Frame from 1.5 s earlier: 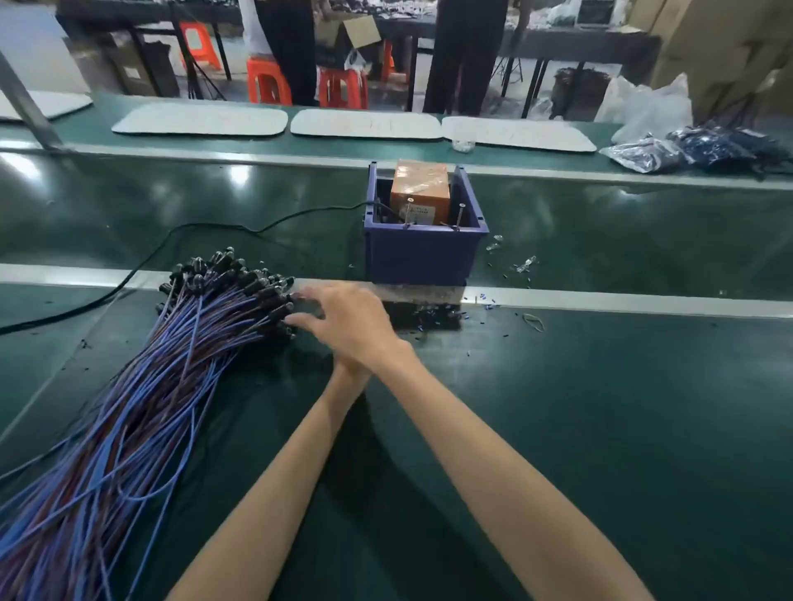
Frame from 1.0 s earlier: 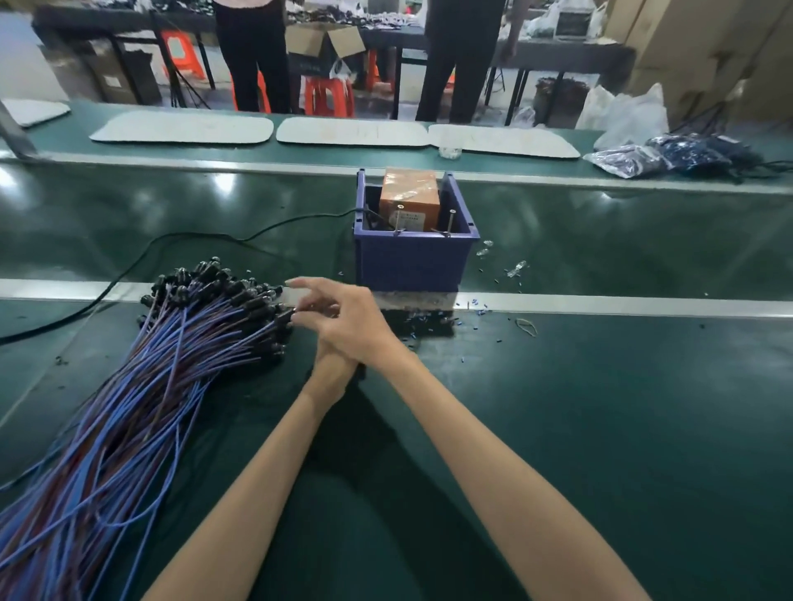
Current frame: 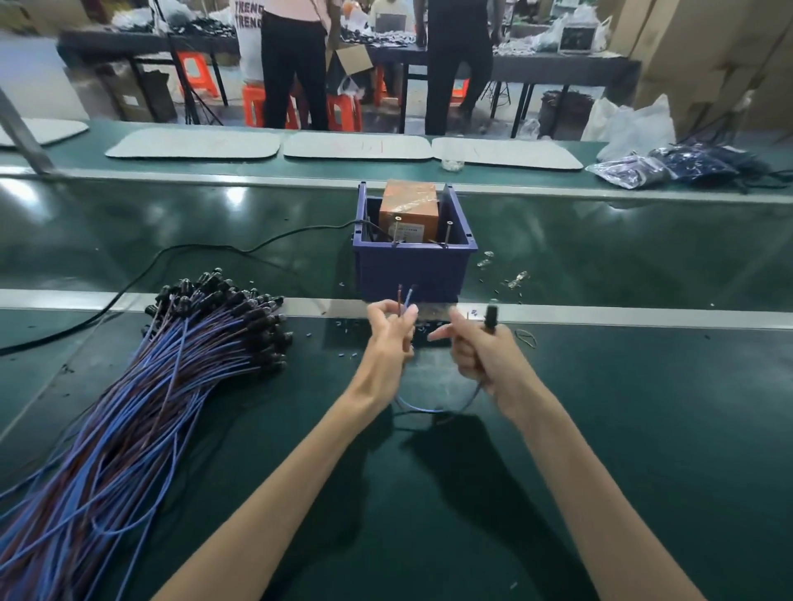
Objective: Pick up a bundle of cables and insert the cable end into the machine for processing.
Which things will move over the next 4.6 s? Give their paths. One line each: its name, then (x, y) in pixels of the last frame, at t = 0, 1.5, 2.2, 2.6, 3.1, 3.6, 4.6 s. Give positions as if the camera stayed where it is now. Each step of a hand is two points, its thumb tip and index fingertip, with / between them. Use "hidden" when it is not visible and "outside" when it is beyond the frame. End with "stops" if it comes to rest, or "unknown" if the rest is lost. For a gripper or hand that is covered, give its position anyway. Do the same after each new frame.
blue and brown cable with bulb socket: (449, 409) (454, 395) (450, 339) (460, 337) stops
left hand: (412, 302)/(401, 313) (376, 302)/(381, 284) (364, 269)/(365, 251) (373, 273)/(380, 257) (373, 280)/(384, 267) stops
right hand: (446, 311)/(431, 336) (473, 318)/(468, 305) (471, 279)/(462, 261) (480, 271)/(467, 258) (479, 272)/(465, 264) (475, 277)/(460, 268) (473, 276)/(465, 271)

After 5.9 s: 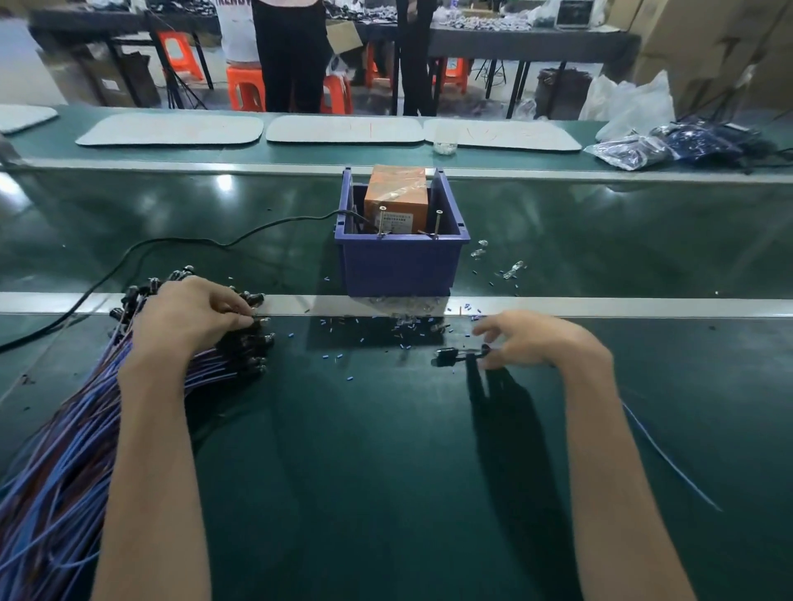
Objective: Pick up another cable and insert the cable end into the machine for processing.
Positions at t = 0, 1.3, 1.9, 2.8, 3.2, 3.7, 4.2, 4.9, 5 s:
blue and brown cable with bulb socket: (558, 357) (582, 374) stops
blue and brown cable with bulb socket: (186, 341) (472, 326) (446, 368) (428, 360) (430, 341) (431, 340) (432, 342) (438, 348) (438, 348)
left hand: (254, 322)/(254, 312) (356, 238)/(389, 265) (430, 261)/(453, 290) (392, 247)/(416, 252) (346, 260)/(358, 250) (349, 265)/(352, 249) (356, 270)/(366, 255) (365, 271)/(379, 255) (367, 272)/(380, 255)
right hand: (478, 363)/(474, 336) (512, 225)/(504, 260) (433, 263)/(432, 263) (458, 252)/(465, 256) (471, 256)/(469, 252) (474, 267)/(468, 247) (464, 265)/(452, 250) stops

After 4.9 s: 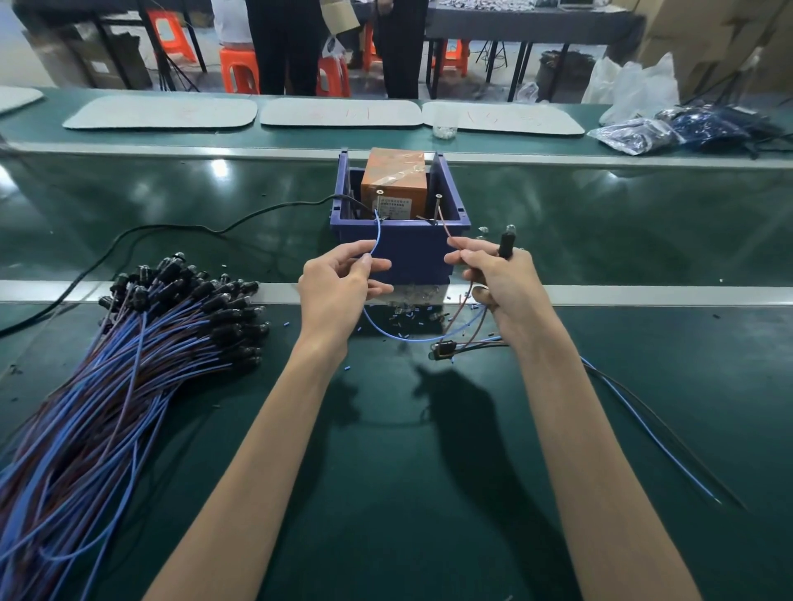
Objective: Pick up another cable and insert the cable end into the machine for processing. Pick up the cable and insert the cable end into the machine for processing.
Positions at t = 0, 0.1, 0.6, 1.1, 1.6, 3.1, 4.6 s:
blue and brown cable with bulb socket: (436, 337) (437, 337) (436, 340) (428, 369) (609, 185) (548, 298) (548, 298)
blue and brown cable with bulb socket: hidden hidden hidden hidden (179, 343) (369, 295) (429, 351)
left hand: (361, 257)/(375, 242) (363, 259)/(376, 241) (361, 259)/(376, 240) (366, 311)/(378, 315) (257, 336)/(262, 317) (348, 273)/(392, 281) (393, 245)/(414, 258)
right hand: (464, 258)/(448, 242) (462, 257)/(448, 241) (460, 258)/(448, 243) (481, 220)/(464, 268) (630, 160)/(631, 151) (465, 211)/(449, 230) (447, 240)/(443, 247)

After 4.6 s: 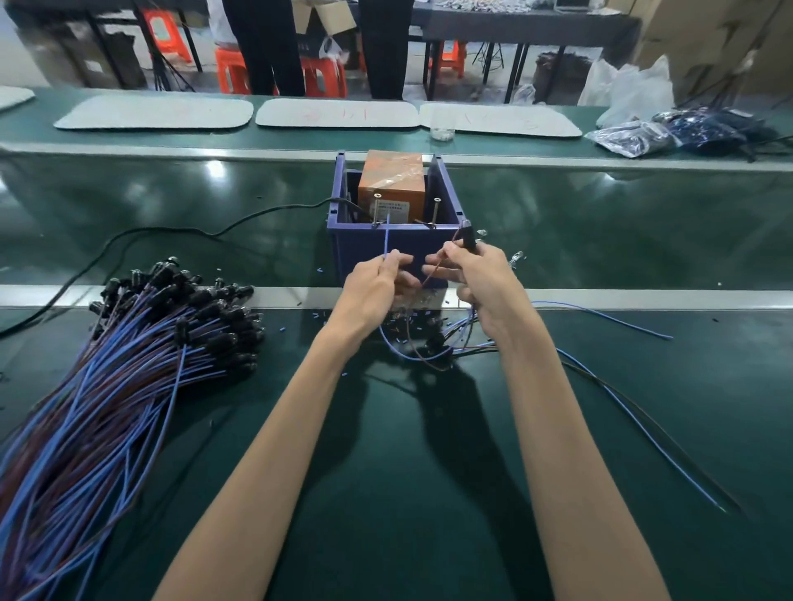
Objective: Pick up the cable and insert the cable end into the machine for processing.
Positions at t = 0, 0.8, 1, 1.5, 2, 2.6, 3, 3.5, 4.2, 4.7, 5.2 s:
blue and brown cable with bulb socket: (428, 357) (439, 331) (440, 328) (441, 322) (441, 322) (441, 325) (443, 324) (444, 323) (463, 338) (562, 233) (538, 306)
blue and brown cable with bulb socket: hidden hidden hidden hidden hidden hidden hidden hidden hidden (171, 348) (224, 326)
left hand: (391, 249)/(412, 262) (336, 233)/(332, 223) (333, 230)/(345, 225) (345, 233)/(358, 232) (346, 236)/(356, 233) (351, 232)/(361, 229) (349, 234)/(360, 231) (352, 233)/(361, 227) (292, 291)/(294, 283) (256, 327)/(257, 312) (290, 244)/(288, 232)
right hand: (446, 244)/(442, 251) (461, 244)/(456, 227) (461, 243)/(454, 229) (466, 243)/(455, 229) (462, 244)/(448, 231) (458, 244)/(446, 230) (464, 246)/(447, 234) (463, 249)/(451, 246) (517, 224)/(507, 250) (493, 257)/(481, 245) (397, 292)/(390, 276)

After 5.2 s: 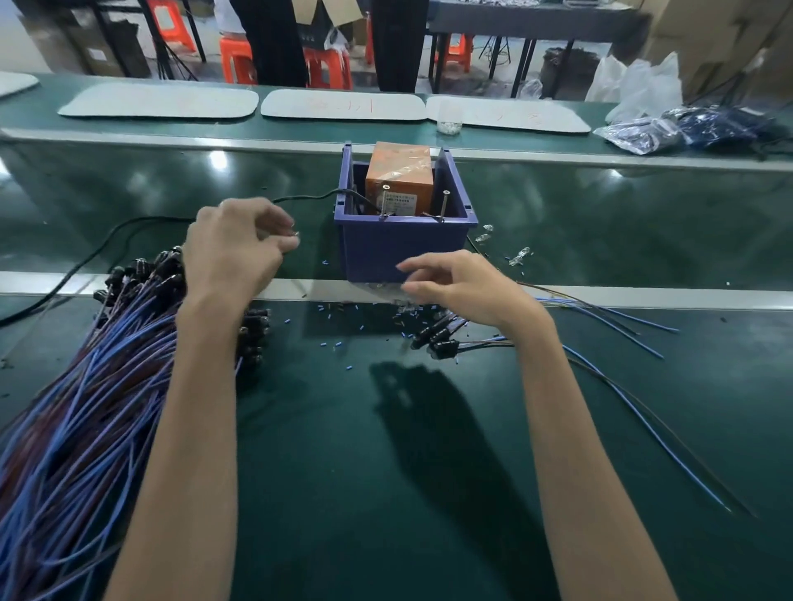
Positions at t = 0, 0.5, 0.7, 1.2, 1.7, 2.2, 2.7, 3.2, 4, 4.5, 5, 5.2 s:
blue and brown cable with bulb socket: (229, 316) (357, 293) (382, 299) (421, 291) (441, 337) (434, 336) (438, 329) (462, 307) (469, 299) (464, 306) stops
left hand: (297, 235)/(295, 223) (401, 225)/(426, 236) (382, 265)/(423, 279) (287, 238)/(333, 246) (416, 220)/(422, 221) (393, 232)/(403, 236) (366, 241)/(396, 239) (342, 227)/(354, 215) (349, 244)/(356, 224) (353, 244)/(361, 225) stops
right hand: (405, 285)/(397, 269) (439, 224)/(430, 229) (478, 217)/(478, 229) (524, 201)/(514, 229) (448, 202)/(430, 218) (442, 219)/(449, 227) (456, 216)/(456, 224) (481, 219)/(476, 205) (488, 231)/(478, 218) (474, 236)/(464, 224) stops

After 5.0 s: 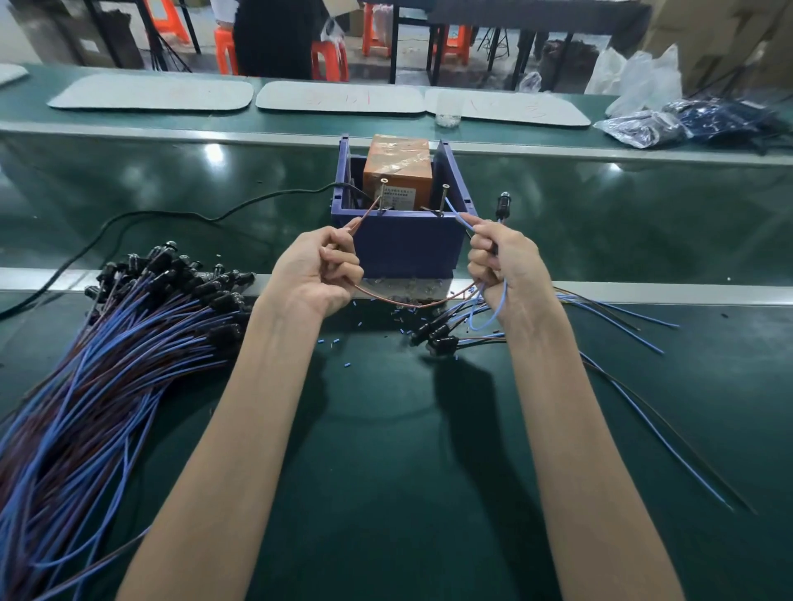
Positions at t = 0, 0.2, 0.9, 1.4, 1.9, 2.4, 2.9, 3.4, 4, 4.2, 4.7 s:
blue and brown cable with bulb socket: (465, 305) (466, 304) (468, 306) (491, 330) (565, 230) (535, 289) (518, 288) stops
blue and brown cable with bulb socket: hidden hidden hidden hidden (177, 335) (171, 330) (309, 322) (391, 271) (442, 315) (447, 311) (440, 337)
left hand: (353, 239)/(360, 223) (355, 239)/(363, 222) (355, 241)/(366, 222) (317, 292)/(329, 309) (257, 333)/(262, 313) (252, 308)/(253, 298) (368, 210)/(366, 243) (409, 229)/(466, 264) (351, 242)/(397, 256) (373, 225)/(404, 246) (395, 249)/(429, 252)
right hand: (472, 233)/(459, 219) (475, 234)/(459, 220) (475, 233)/(456, 220) (541, 209)/(524, 222) (496, 252)/(472, 234) (440, 312)/(433, 285) (366, 288)/(356, 267) (469, 193)/(448, 209) (489, 217)/(484, 206) (518, 188)/(483, 204) (457, 211)/(454, 240)

